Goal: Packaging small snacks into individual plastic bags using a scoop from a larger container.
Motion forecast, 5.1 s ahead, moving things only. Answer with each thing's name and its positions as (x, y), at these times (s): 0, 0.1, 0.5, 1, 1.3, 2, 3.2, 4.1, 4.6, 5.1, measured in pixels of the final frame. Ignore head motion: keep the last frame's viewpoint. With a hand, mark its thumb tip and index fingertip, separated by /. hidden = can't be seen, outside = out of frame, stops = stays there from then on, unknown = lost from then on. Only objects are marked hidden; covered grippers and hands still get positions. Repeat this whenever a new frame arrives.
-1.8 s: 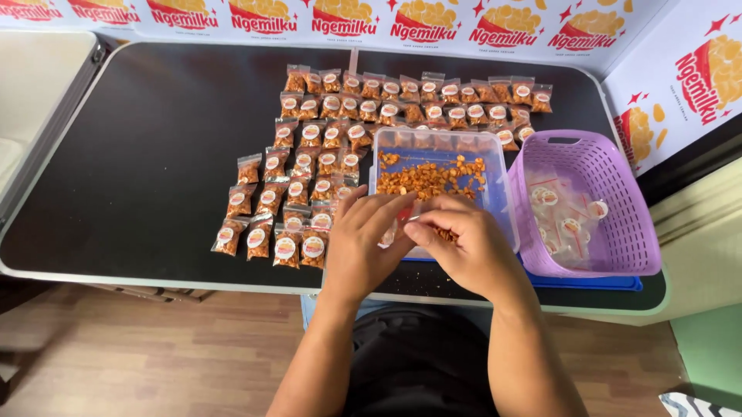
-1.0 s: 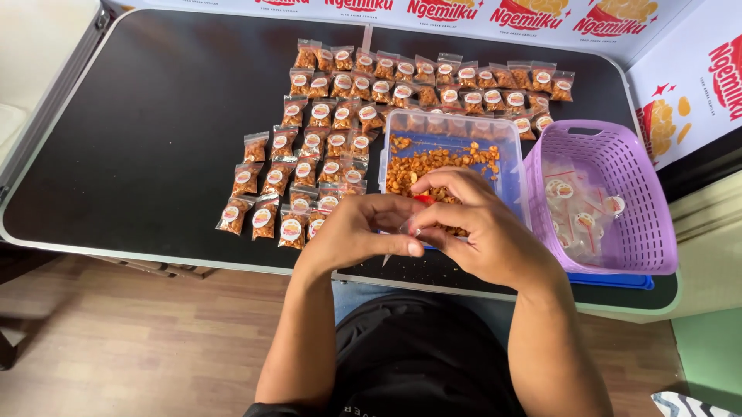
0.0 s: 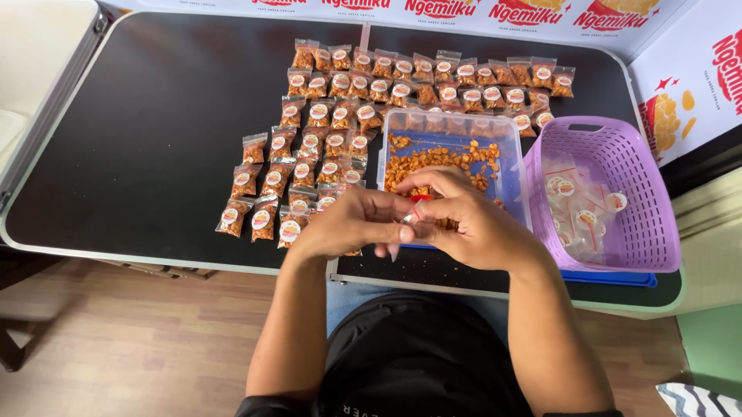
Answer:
small clear zip bag: (401, 231) (405, 232) (395, 221) (379, 205) (333, 212) (347, 221) (350, 226) (352, 231) (345, 231) (345, 232)
small red plastic scoop: (421, 199) (421, 199) (421, 199) (421, 199) (434, 204) (427, 184) (416, 146) (438, 176) (440, 153) (444, 139)
left hand: (412, 239)/(421, 215) (407, 240)/(418, 217) (419, 243)/(427, 224) (386, 224)/(389, 200) (338, 229)/(342, 199) (354, 241)/(360, 207) (363, 242)/(364, 208) (364, 245)/(364, 215) (356, 244)/(358, 217) (356, 245)/(358, 219)
right hand: (402, 235)/(410, 232) (408, 233)/(417, 231) (402, 238)/(405, 231) (432, 194)/(421, 186) (454, 221)/(456, 214) (424, 186)/(430, 183) (425, 146)/(415, 149) (444, 172)/(445, 182) (436, 150)/(434, 154) (448, 142)/(444, 140)

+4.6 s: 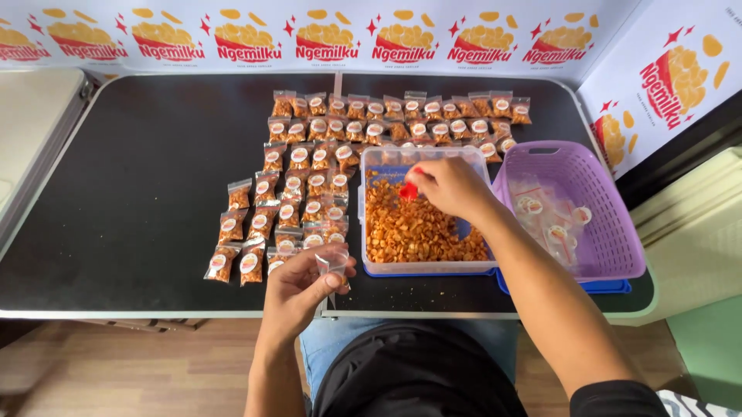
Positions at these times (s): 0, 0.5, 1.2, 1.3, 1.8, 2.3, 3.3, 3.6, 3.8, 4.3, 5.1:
small clear zip bag: (332, 266) (332, 267) (357, 264) (359, 261) (361, 262) (361, 261) (364, 262) (362, 260) (362, 254) (363, 253) (406, 227)
small red plastic scoop: (412, 186) (416, 173) (418, 214) (416, 213) (447, 209) (460, 211) (411, 216) (405, 219) (412, 212) (419, 213) (461, 194)
left hand: (343, 278)/(343, 252) (342, 279)/(343, 253) (369, 279)/(366, 247) (373, 279)/(367, 245) (378, 278)/(368, 244) (375, 277)/(366, 245) (380, 278)/(370, 244) (377, 276)/(366, 243) (379, 270)/(366, 236) (379, 267)/(366, 235) (426, 232)/(411, 205)
right hand: (411, 182)/(410, 186) (422, 174)/(418, 172) (426, 203)/(418, 214) (424, 201)/(416, 211) (455, 198)/(450, 206) (469, 199)/(468, 205) (416, 206)/(408, 216) (409, 206)/(400, 214) (424, 200)/(412, 206) (427, 202)/(418, 208) (481, 177)/(466, 176)

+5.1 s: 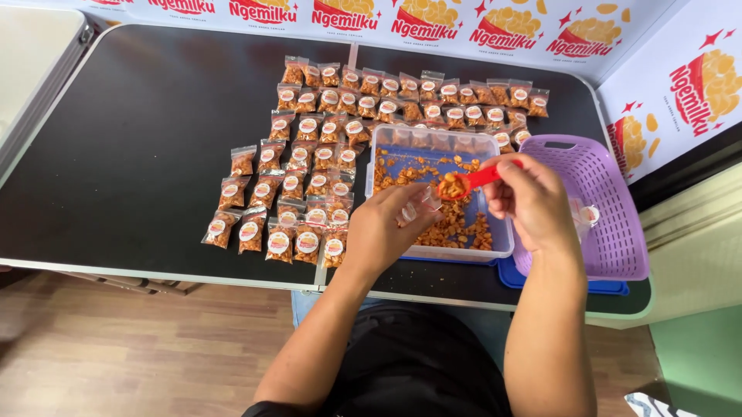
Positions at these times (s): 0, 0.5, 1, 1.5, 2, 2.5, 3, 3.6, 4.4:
small clear zip bag: (419, 207) (424, 203) (423, 207) (426, 205) (424, 208) (414, 209) (349, 201) (354, 201) (387, 206)
small red plastic scoop: (478, 178) (462, 186) (456, 195) (456, 198) (454, 202) (442, 204) (392, 223) (419, 195) (433, 195)
left hand: (438, 214)/(426, 185) (442, 216)/(430, 184) (447, 219)/(434, 185) (446, 217)/(432, 182) (445, 219)/(436, 184) (438, 219)/(429, 183) (370, 208)/(355, 179) (376, 208)/(359, 178) (405, 218)/(391, 185)
right hand: (501, 163)/(485, 161) (481, 176)/(462, 174) (474, 186)/(456, 185) (475, 192)/(458, 190) (471, 195)/(454, 191) (466, 208)/(450, 199) (406, 214)/(399, 215) (430, 193)/(418, 195) (451, 186)/(436, 190)

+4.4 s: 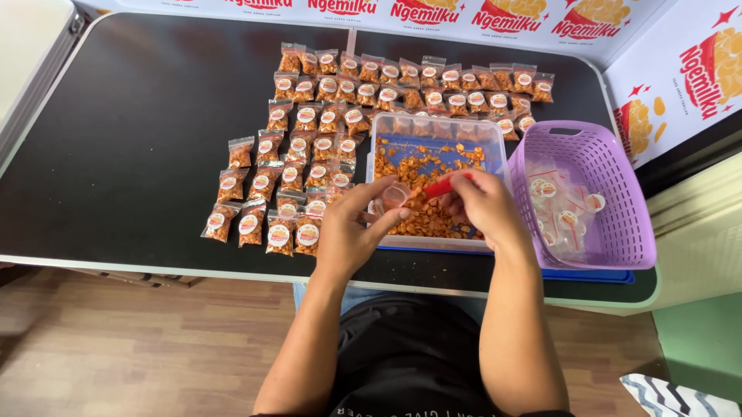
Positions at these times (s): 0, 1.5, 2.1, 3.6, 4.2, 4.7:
small clear zip bag: (390, 200) (430, 198) (429, 200) (373, 194) (355, 184) (353, 189)
small red plastic scoop: (437, 188) (462, 190) (466, 192) (470, 177) (391, 170) (389, 150)
left hand: (408, 213)/(393, 179) (450, 211)/(435, 175) (449, 214)/(433, 178) (401, 189)/(384, 166) (376, 193)/(352, 164) (374, 197)/(352, 166)
right hand: (455, 179)/(439, 182) (484, 181)/(465, 181) (492, 185)/(474, 183) (499, 179)/(485, 170) (403, 167)/(388, 166) (395, 155)/(390, 154)

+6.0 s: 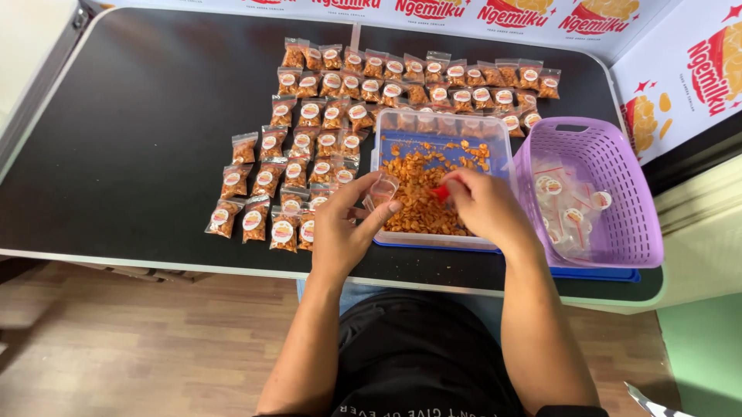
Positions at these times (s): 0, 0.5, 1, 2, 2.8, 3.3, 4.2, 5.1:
small clear zip bag: (380, 192) (377, 192) (387, 195) (432, 199) (428, 201) (431, 200) (430, 200) (356, 179)
small red plastic scoop: (442, 192) (450, 184) (428, 191) (473, 183) (462, 191) (465, 191) (458, 193) (403, 209)
left hand: (400, 205)/(378, 174) (397, 207)/(374, 174) (405, 207)/(384, 176) (449, 210)/(437, 177) (446, 212)/(435, 180) (444, 212)/(435, 182) (447, 212)/(432, 178) (371, 180)/(365, 164)
right hand: (448, 186)/(437, 187) (467, 173)/(457, 177) (444, 180)/(429, 188) (495, 173)/(476, 173) (484, 183)/(466, 184) (492, 185)/(473, 182) (485, 186)/(466, 184) (426, 201)/(415, 196)

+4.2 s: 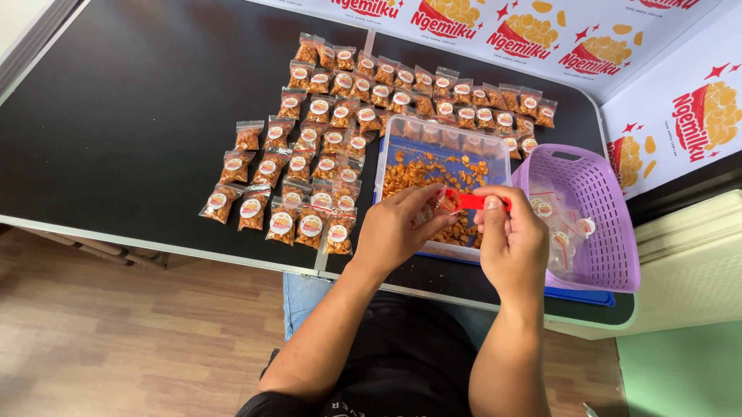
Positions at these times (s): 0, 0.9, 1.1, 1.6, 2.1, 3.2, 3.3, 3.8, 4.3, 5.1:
small clear zip bag: (438, 206) (370, 176) (361, 174) (376, 194) (386, 189) (393, 183) (396, 184) (405, 189) (406, 206) (426, 199)
small red plastic scoop: (470, 202) (409, 212) (435, 174) (430, 161) (462, 184) (442, 194) (434, 194) (447, 212) (438, 197) (496, 185)
left hand: (454, 220)/(442, 185) (385, 179)/(380, 164) (374, 175)/(366, 158) (376, 184)/(390, 182) (402, 208)/(389, 166) (408, 201)/(394, 167) (411, 202)/(396, 168) (421, 206)/(405, 171) (422, 213)/(421, 179) (446, 209)/(436, 179)
right hand: (497, 197)/(478, 194) (433, 207)/(423, 201) (451, 178)/(440, 171) (443, 164)/(430, 161) (470, 180)/(464, 187) (454, 179)/(444, 188) (444, 181)/(436, 192) (456, 197)/(450, 209) (457, 185)/(441, 191) (528, 189)/(513, 180)

